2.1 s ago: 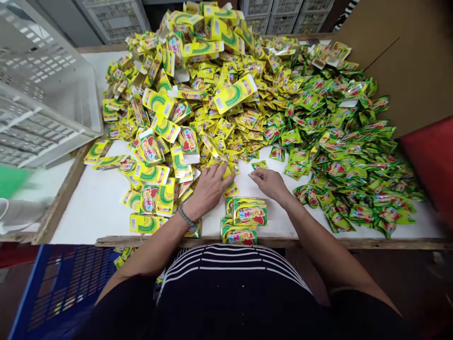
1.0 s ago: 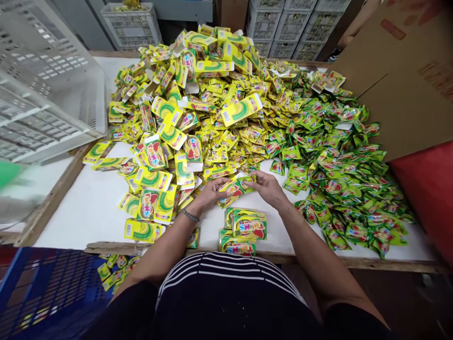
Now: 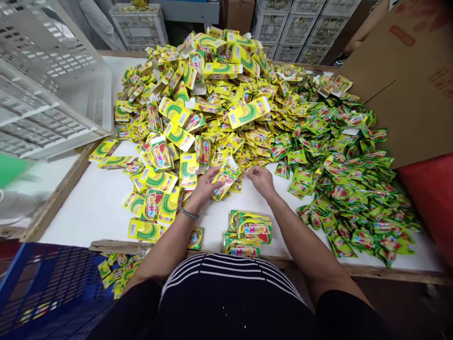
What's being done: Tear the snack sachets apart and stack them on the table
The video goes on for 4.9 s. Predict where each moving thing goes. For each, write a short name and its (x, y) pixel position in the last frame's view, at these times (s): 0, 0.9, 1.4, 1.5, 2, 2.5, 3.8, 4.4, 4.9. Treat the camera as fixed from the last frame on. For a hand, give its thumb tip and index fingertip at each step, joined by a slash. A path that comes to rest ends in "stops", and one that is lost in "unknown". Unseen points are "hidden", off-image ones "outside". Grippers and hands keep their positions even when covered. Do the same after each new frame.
yellow-green snack box: (225, 178) (229, 192) (233, 194) (233, 194) (238, 193) (235, 189) (236, 197) (243, 248) (243, 248)
yellow snack sachet: (247, 172) (248, 181) (248, 182) (245, 181) hidden hidden hidden hidden hidden
green snack sachet: hidden hidden hidden hidden hidden hidden hidden (265, 177) (252, 176)
left hand: (228, 182)/(224, 167) (238, 192)/(240, 178) (242, 194)/(243, 182) (243, 194)/(243, 181) (245, 190)/(241, 177) (241, 186)/(238, 174) (244, 187)/(239, 178) (230, 191)/(231, 175) (234, 185)/(228, 181)
right hand: (242, 171)/(248, 176) (249, 179)/(249, 178) (244, 183)/(246, 179) (244, 184)/(244, 176) (241, 182)/(240, 171) (244, 183)/(241, 184) (253, 187)/(243, 187) (264, 178)/(259, 172) (253, 176)/(254, 175)

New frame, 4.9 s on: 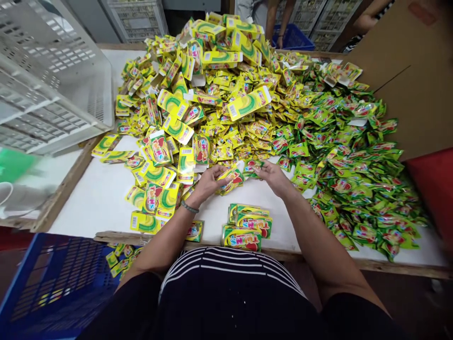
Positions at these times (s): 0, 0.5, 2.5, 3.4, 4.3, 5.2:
yellow-green snack box: (231, 179) (230, 186) stops
green snack sachet: (253, 169) (241, 174) hidden hidden hidden hidden
right hand: (253, 169)/(254, 169) (247, 161)/(251, 163) (237, 179)/(238, 174) (239, 176)/(237, 174) (234, 182)/(230, 174) (237, 177)/(230, 174)

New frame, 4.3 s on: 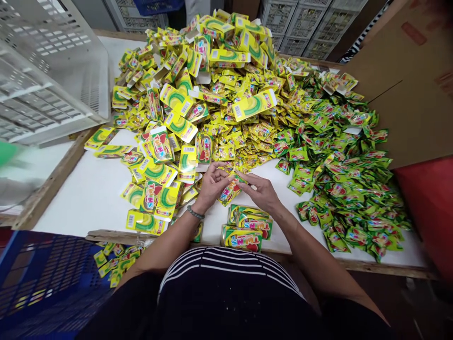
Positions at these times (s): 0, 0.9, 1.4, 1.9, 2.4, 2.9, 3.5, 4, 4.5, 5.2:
yellow-green snack box: (231, 190) (232, 189) (234, 188) (235, 188) (233, 190) (234, 187) (234, 187) (235, 192) (236, 194) (251, 217)
left hand: (236, 177)/(229, 169) (235, 177)/(230, 170) (237, 179)/(238, 171) (235, 176)/(238, 167) (237, 176)/(240, 172) (233, 173)/(235, 166) (234, 176)/(238, 168) (236, 180)/(241, 175) (240, 182)/(243, 179) (264, 222)/(259, 207)
right hand: (238, 183)/(233, 175) (241, 178)/(234, 174) (239, 177)/(238, 173) (244, 180)/(239, 176) (240, 185)/(238, 176) (249, 179)/(244, 176) (250, 181)/(248, 179) (252, 188)/(249, 186) (244, 191)/(246, 193) (260, 244)/(259, 218)

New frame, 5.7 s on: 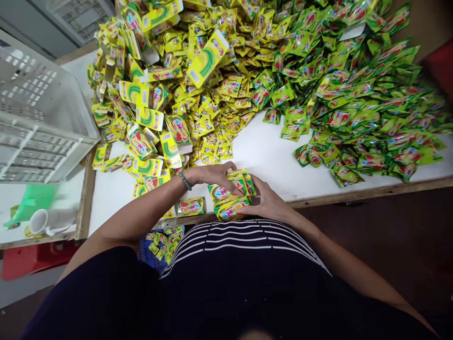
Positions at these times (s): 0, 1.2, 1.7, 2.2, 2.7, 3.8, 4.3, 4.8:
stack of filled snack boxes: (232, 195) (169, 264) hidden hidden hidden hidden hidden hidden
yellow-green snack box: (191, 207) (191, 207) (191, 207) (195, 211) (214, 173) (213, 186) (220, 176) (219, 169)
green snack sachet: hidden hidden hidden hidden hidden (292, 126) (271, 132) (251, 140)
right hand: (238, 211)/(242, 176) (157, 273)/(161, 250) (172, 203)/(173, 205) (229, 172)/(222, 168) (238, 164)/(231, 158) (285, 134)/(290, 133) (263, 132)/(268, 133) unknown

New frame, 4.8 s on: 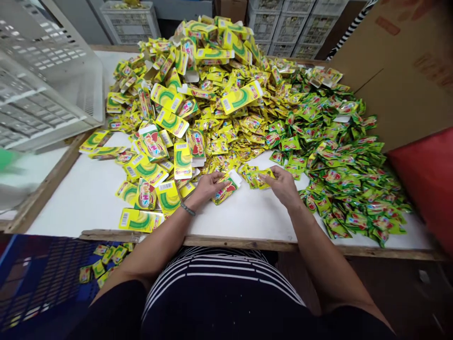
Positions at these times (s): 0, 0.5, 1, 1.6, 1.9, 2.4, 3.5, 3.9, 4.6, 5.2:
yellow-green snack box: (226, 189) (222, 185) (228, 190) (225, 190) (229, 188) (228, 188) (225, 185) (229, 185) (223, 186) (237, 219)
green snack sachet: (263, 170) (244, 171) (246, 173) (237, 176) hidden hidden hidden hidden hidden hidden
left hand: (233, 183)/(227, 181) (228, 177)/(226, 177) (239, 183)/(233, 179) (234, 181)/(229, 178) (238, 183)/(234, 176) (235, 180)/(233, 176) (232, 176)/(222, 170) (235, 177)/(229, 170) (229, 173)/(223, 169) (249, 172)/(250, 170)

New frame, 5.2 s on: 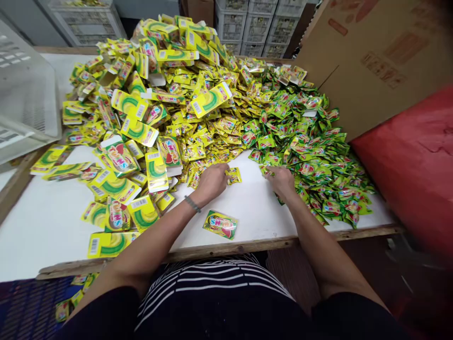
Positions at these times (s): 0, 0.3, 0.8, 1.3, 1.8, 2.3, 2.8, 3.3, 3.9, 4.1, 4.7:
yellow-green snack box: (170, 154) (170, 154) (170, 154) (170, 154) (170, 154) (203, 169) (217, 186) (217, 190) (220, 193) (219, 193) (215, 190)
green snack sachet: (268, 172) (247, 175) (235, 174) (234, 184) (229, 182) (239, 172) (240, 173) (237, 178) (233, 176) (228, 178) hidden
yellow snack sachet: (234, 176) (235, 177) (225, 178) (224, 187) (224, 185) (233, 174) (234, 176) (232, 181) (230, 179) hidden hidden
left hand: (228, 177)/(230, 174) (233, 183)/(232, 178) (233, 178)/(223, 174) (228, 189)/(222, 179) (166, 167)/(181, 158) (196, 179)/(192, 156) (218, 185)/(214, 176) (221, 191)/(220, 182) (231, 197)/(228, 187) (229, 192)/(225, 185) (223, 183)/(216, 174)
right hand: (266, 172)/(266, 169) (242, 177)/(247, 170) (240, 170)/(246, 172) (228, 184)/(227, 181) (223, 182)/(235, 185) (236, 172)/(237, 169) (238, 170)/(239, 167) (231, 179)/(231, 175) (228, 176)/(231, 174) (229, 177)/(226, 182) (222, 184)/(220, 187)

